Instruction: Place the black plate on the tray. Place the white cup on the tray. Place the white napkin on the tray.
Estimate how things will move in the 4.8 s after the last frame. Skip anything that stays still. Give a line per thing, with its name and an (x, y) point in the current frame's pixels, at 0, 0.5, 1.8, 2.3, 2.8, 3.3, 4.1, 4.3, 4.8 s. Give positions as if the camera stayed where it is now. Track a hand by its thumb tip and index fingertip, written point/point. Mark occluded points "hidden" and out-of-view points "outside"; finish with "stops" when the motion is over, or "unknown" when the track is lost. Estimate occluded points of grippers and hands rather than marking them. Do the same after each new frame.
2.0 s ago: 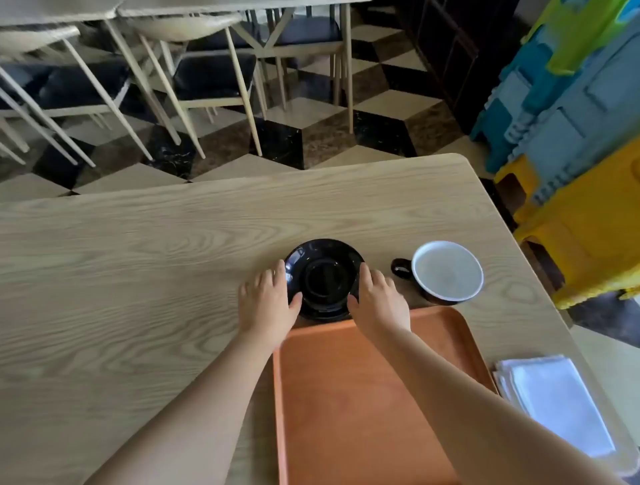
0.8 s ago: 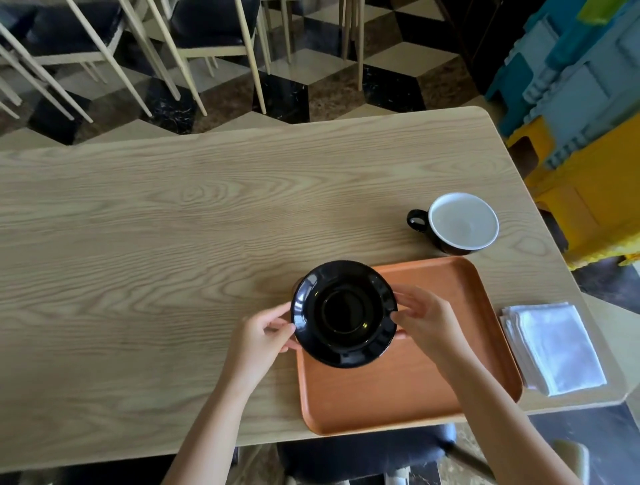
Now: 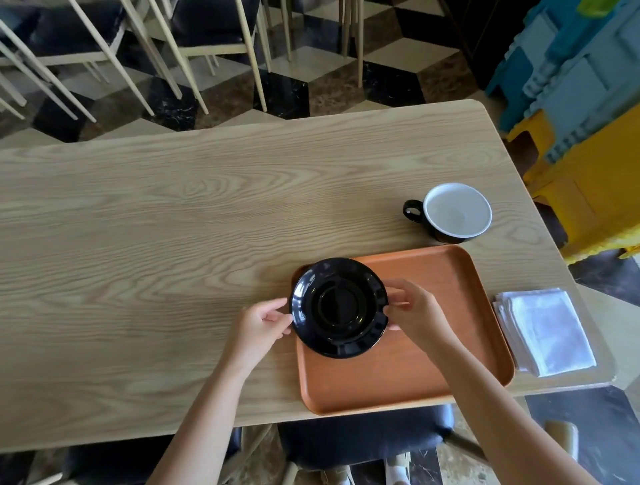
white cup with black outside and handle: (456, 212) (456, 212) (451, 255) (448, 260) stops
folded white napkin: (544, 332) (544, 332) (544, 332) (544, 332) (544, 332) (544, 332) (549, 322) (520, 333) (467, 344)
left hand: (289, 317)/(287, 297) (411, 233)/(408, 201) (423, 279)/(420, 253) (422, 286)/(418, 264) (443, 292)/(421, 258) (554, 403)/(546, 354) (534, 349)/(500, 315) (507, 356)/(471, 310) (457, 378)/(447, 331)
right hand: (387, 309)/(376, 287) (457, 245)/(463, 214) (475, 296)/(474, 258) (477, 298)/(472, 262) (487, 297)/(484, 264) (551, 373)/(556, 341) (604, 332)/(592, 315) (559, 342)/(548, 324) (504, 360)/(483, 336)

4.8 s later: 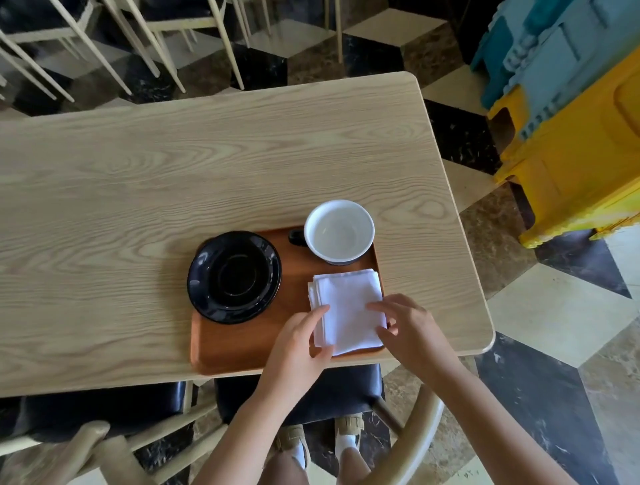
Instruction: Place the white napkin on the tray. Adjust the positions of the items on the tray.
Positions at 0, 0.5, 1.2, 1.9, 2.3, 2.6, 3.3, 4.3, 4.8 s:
black plate: (234, 277) (234, 277) (234, 277) (236, 287) (237, 298) (228, 300) (230, 295) stops
white cup with black outside and handle: (339, 232) (339, 232) (339, 232) (339, 232) (339, 232) (339, 232) (339, 232) (328, 246) (328, 246)
left hand: (333, 342)/(328, 299) (326, 352)/(324, 313) (253, 339)/(248, 306) (216, 364)/(220, 330) (216, 379)/(221, 342) (221, 346)/(219, 309) (313, 239)/(307, 213) (293, 287)/(294, 265) (331, 343)/(331, 312)
right hand: (379, 326)/(364, 304) (372, 336)/(364, 312) (287, 326)/(283, 299) (272, 348)/(263, 318) (270, 361)/(264, 332) (276, 336)/(274, 307) (367, 238)/(367, 206) (371, 294)/(368, 266) (354, 328)/(355, 300)

